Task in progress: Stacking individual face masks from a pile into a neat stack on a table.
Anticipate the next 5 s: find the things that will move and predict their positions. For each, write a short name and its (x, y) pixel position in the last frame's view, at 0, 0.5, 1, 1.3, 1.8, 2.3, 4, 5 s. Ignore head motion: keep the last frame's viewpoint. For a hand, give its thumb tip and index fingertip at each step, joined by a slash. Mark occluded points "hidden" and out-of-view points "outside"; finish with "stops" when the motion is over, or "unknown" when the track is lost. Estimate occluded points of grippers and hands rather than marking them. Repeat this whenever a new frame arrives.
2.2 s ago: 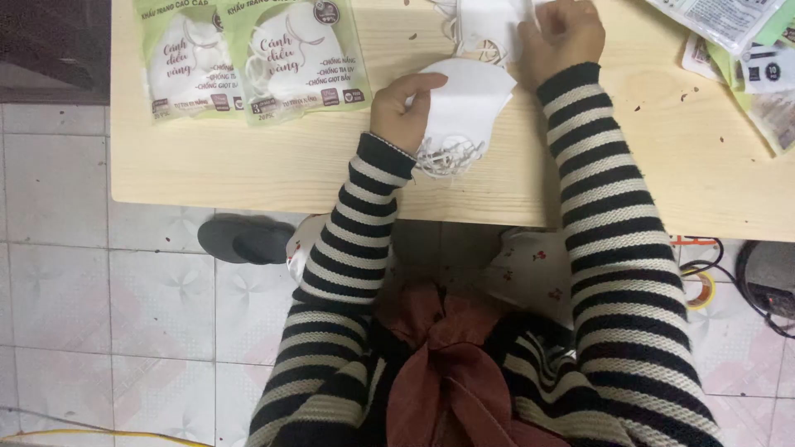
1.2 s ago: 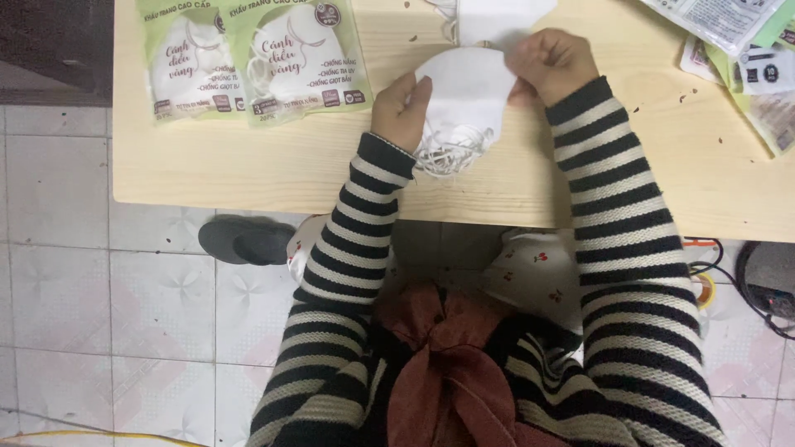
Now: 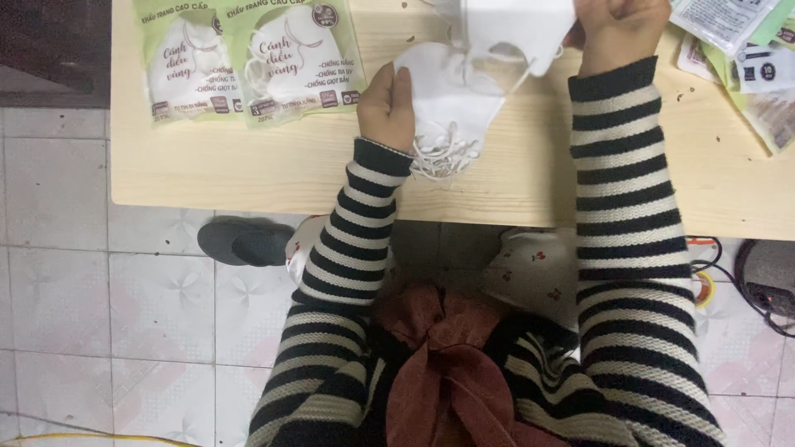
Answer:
stack of white face masks: (447, 107) (446, 120) (444, 118) (442, 120) (449, 100) (449, 111) (474, 28) hidden
stack of white face masks: hidden hidden hidden hidden hidden hidden (389, 64) (412, 87)
white face mask: (517, 27) (461, 72) (462, 68) (467, 60) hidden hidden hidden hidden
left hand: (401, 71)/(417, 66) (400, 62)/(422, 55) (393, 64)/(416, 75) (398, 67)/(418, 57) (411, 71)/(423, 55) (416, 89)/(411, 49) (347, 61)/(359, 50) (386, 68)/(403, 53)
right hand: outside/(596, 15) (502, 45)/(514, 40) (506, 41)/(515, 46) (515, 34)/(520, 40) (520, 28)/(527, 25) (546, 1)/(543, 2) unknown

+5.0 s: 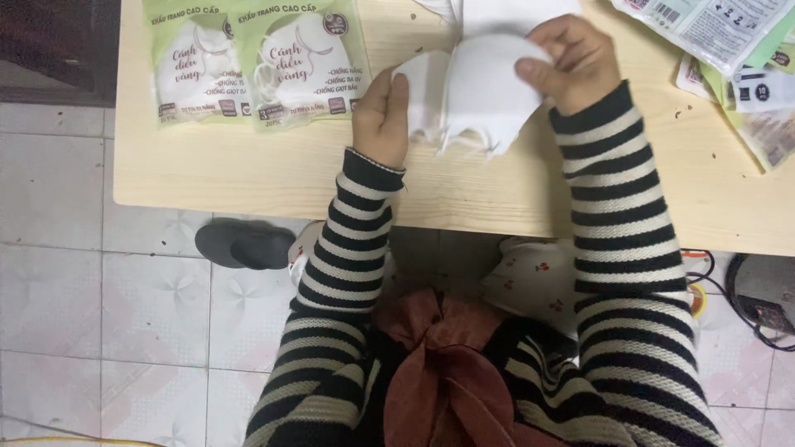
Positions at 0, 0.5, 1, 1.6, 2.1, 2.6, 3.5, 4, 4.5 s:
stack of white face masks: (422, 97) (447, 122) (436, 123) (453, 123) (453, 111) (425, 89) (446, 113) (451, 112) (424, 96)
white face mask: (494, 89) (466, 111) hidden hidden hidden hidden hidden hidden hidden
white face mask: hidden hidden (477, 80) (462, 112) hidden hidden hidden hidden hidden
white face mask: hidden hidden hidden hidden (503, 32) (516, 39) (456, 103) hidden hidden
white face mask: hidden hidden hidden hidden hidden hidden hidden (506, 37) (515, 52)
left hand: (398, 78)/(414, 64) (417, 85)/(441, 79) (409, 80)/(429, 89) (428, 90)/(444, 79) (424, 88)/(436, 73) (400, 78)/(406, 60) (414, 84)/(424, 69) (418, 87)/(430, 73) (398, 76)/(408, 60)
right hand: (516, 60)/(529, 46) (486, 83)/(498, 72) (510, 51)/(520, 53) (493, 71)/(494, 73) (509, 54)/outside (548, 13)/(554, 7) (481, 67)/(489, 73) (522, 42)/outside (566, 2)/outside

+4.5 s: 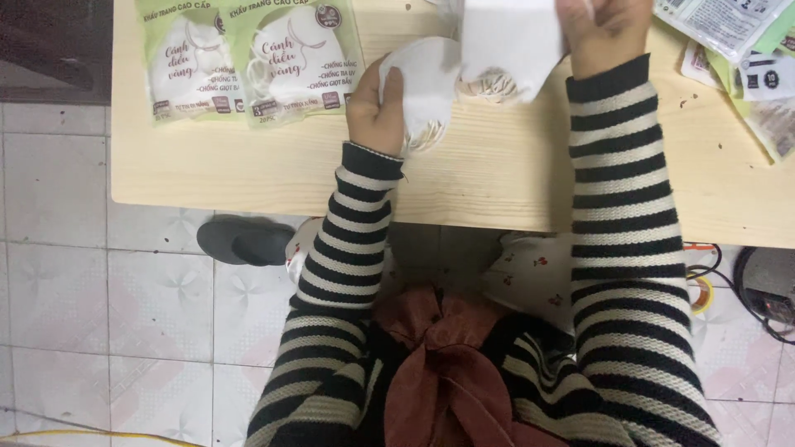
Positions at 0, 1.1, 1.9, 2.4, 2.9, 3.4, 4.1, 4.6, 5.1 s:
stack of white face masks: (420, 89) (456, 107) (427, 91) (432, 103) (433, 104) (436, 101) (447, 107) (448, 111) (432, 109)
white face mask: hidden (505, 26) (526, 36) (464, 85) (463, 89) (460, 84) hidden hidden hidden
white face mask: hidden hidden hidden hidden hidden hidden (508, 19) (502, 33) (491, 53)
left hand: (392, 70)/(402, 53) (415, 80)/(429, 67) (394, 73)/(402, 57) (396, 71)/(406, 56) (402, 74)/(410, 59) (401, 71)/(414, 59) (421, 88)/(414, 51) (418, 94)/(440, 88) (416, 70)/(419, 63)
right hand: outside (524, 43)/outside outside/(570, 2) (486, 47)/(496, 55) (484, 50)/(495, 44) (489, 37)/(498, 41) (460, 66)/(464, 64) (532, 38)/(560, 1) (520, 24)/(520, 19)

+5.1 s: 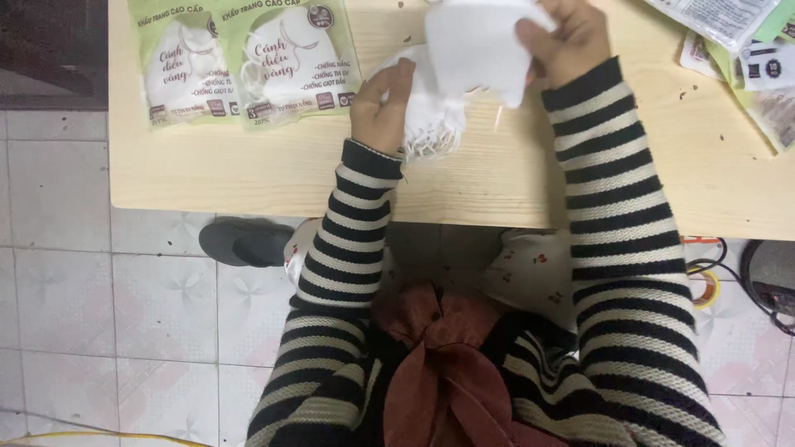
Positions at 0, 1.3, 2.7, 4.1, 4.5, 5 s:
stack of white face masks: (425, 107) (432, 109) (441, 103) (438, 107) stops
white face mask: hidden hidden (490, 16) (449, 85) hidden hidden
left hand: (407, 69)/(412, 61) (404, 75)/(418, 68) (399, 71)/(419, 65) (398, 68)/(418, 63) (415, 82)/(429, 71) (414, 83)/(427, 74)
right hand: (512, 19)/(511, 14) outside (510, 19)/outside (475, 57)/(484, 60) (514, 15)/outside (528, 5)/(549, 19)

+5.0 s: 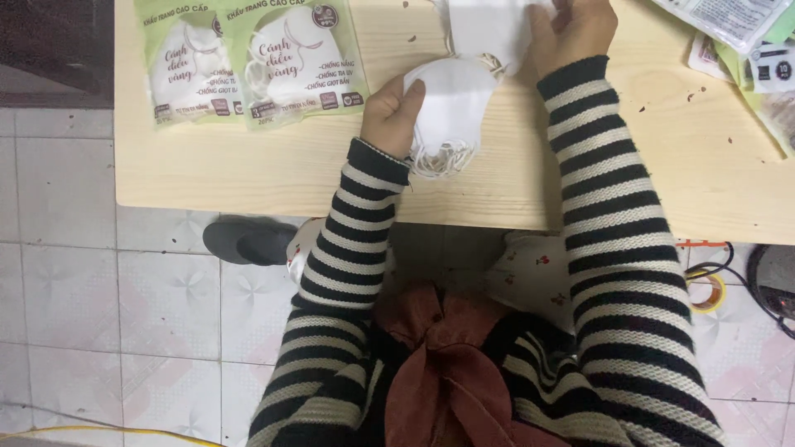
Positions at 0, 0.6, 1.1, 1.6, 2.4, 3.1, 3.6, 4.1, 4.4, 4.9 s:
white face mask: (492, 27) (494, 49) (454, 83) hidden hidden hidden hidden hidden hidden hidden
left hand: (419, 83)/(432, 74) (409, 78)/(426, 71) (396, 68)/(422, 58) (411, 75)/(426, 72) (415, 79)/(429, 70) (425, 94)/(434, 71) (422, 104)/(439, 79) (425, 109)/(443, 100) stops
right hand: (535, 5)/(556, 18) (543, 6)/(553, 7) (492, 53)/(510, 60) (454, 88)/(460, 53) (475, 83)/(482, 70) (512, 29)/(519, 14) (528, 11)/outside (538, 10)/(543, 17) (536, 12)/(549, 18) (546, 2)/(554, 11)

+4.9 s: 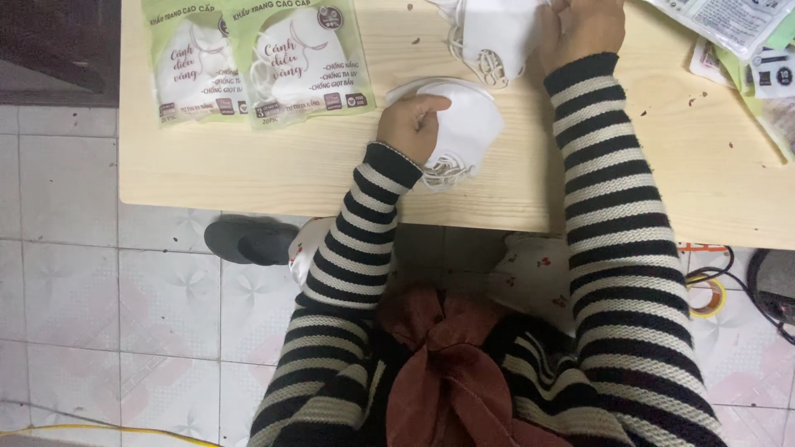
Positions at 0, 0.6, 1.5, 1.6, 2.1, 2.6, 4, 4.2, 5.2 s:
white face mask: (502, 27) (510, 48) (471, 121) (470, 121) (471, 131) (503, 105) hidden hidden hidden
left hand: (430, 113)/(448, 104) (433, 86)/(448, 107) (432, 91)/(442, 94) (439, 109)/(448, 94) (423, 92)/(430, 91) (431, 86)/(445, 86) (423, 87)/(439, 76) (424, 87)/(440, 85) (421, 88)/(435, 80)
right hand: (549, 9)/(557, 18) (540, 17)/(554, 22) (465, 94)/(461, 81) (463, 96)/(460, 81) (452, 104)/(453, 85) (500, 56)/(504, 54) (556, 15)/(558, 14) (544, 11)/(553, 4) (543, 8)/outside

